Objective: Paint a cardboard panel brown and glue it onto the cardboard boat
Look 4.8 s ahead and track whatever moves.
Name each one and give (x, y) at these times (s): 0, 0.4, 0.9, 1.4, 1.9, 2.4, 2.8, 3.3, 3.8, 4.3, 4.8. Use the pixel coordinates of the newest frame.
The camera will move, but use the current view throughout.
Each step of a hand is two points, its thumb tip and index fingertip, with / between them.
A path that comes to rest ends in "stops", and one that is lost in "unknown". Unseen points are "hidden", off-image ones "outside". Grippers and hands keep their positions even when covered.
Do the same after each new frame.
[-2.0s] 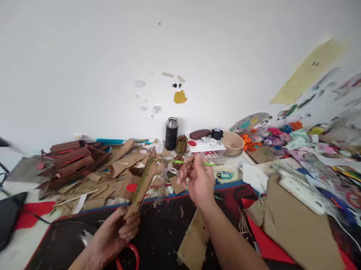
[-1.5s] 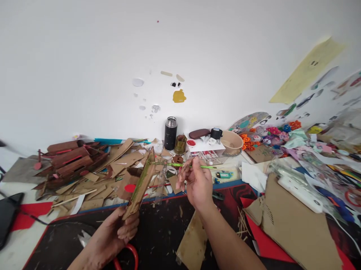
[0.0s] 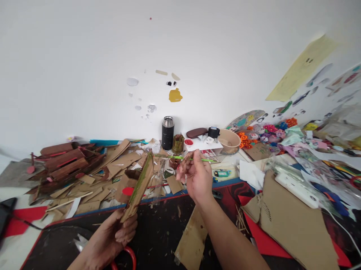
thin green paintbrush: (184, 157) (184, 157) (185, 157) (187, 156) (184, 159) (183, 161) (183, 163) (182, 166) (185, 163) (185, 163) (179, 175)
right hand: (198, 149)/(186, 160) (198, 148)/(187, 160) (200, 148)/(187, 159) (203, 148)/(189, 159) (202, 151)/(188, 162) (201, 151)/(186, 163) (200, 153)/(186, 165) (198, 156)/(185, 169) (200, 153)/(188, 165) (200, 153)/(188, 165) (191, 163)/(182, 175)

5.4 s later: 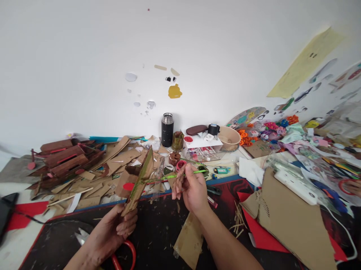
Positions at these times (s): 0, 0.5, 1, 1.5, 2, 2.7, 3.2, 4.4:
cardboard boat with green stripe and red dot: (138, 182) (138, 181) (137, 178) (136, 177) stops
thin green paintbrush: (174, 175) (172, 178) (168, 179) (165, 181) (164, 182) (159, 191) (160, 189) (157, 193)
right hand: (188, 163)/(179, 177) (185, 166)/(176, 179) (181, 168)/(172, 180) (178, 169)/(169, 181) (176, 171)/(168, 185) (168, 177)/(162, 192) (170, 175)/(163, 189) (167, 178)/(161, 193)

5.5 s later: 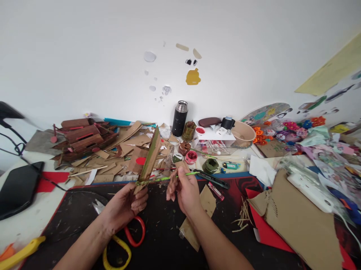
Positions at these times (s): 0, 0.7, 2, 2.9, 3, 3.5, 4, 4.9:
cardboard boat with green stripe and red dot: (148, 159) (149, 159) (147, 158) (146, 158) (143, 158) stops

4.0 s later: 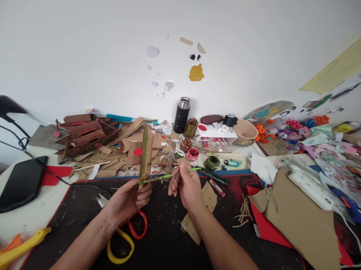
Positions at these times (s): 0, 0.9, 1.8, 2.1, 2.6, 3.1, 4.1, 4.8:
right hand: (182, 162)/(174, 175) (184, 161)/(176, 173) (185, 163)/(177, 174) (184, 166)/(175, 179) (181, 167)/(172, 176) (181, 166)/(173, 176) (180, 169)/(172, 180) (180, 170)/(172, 183)

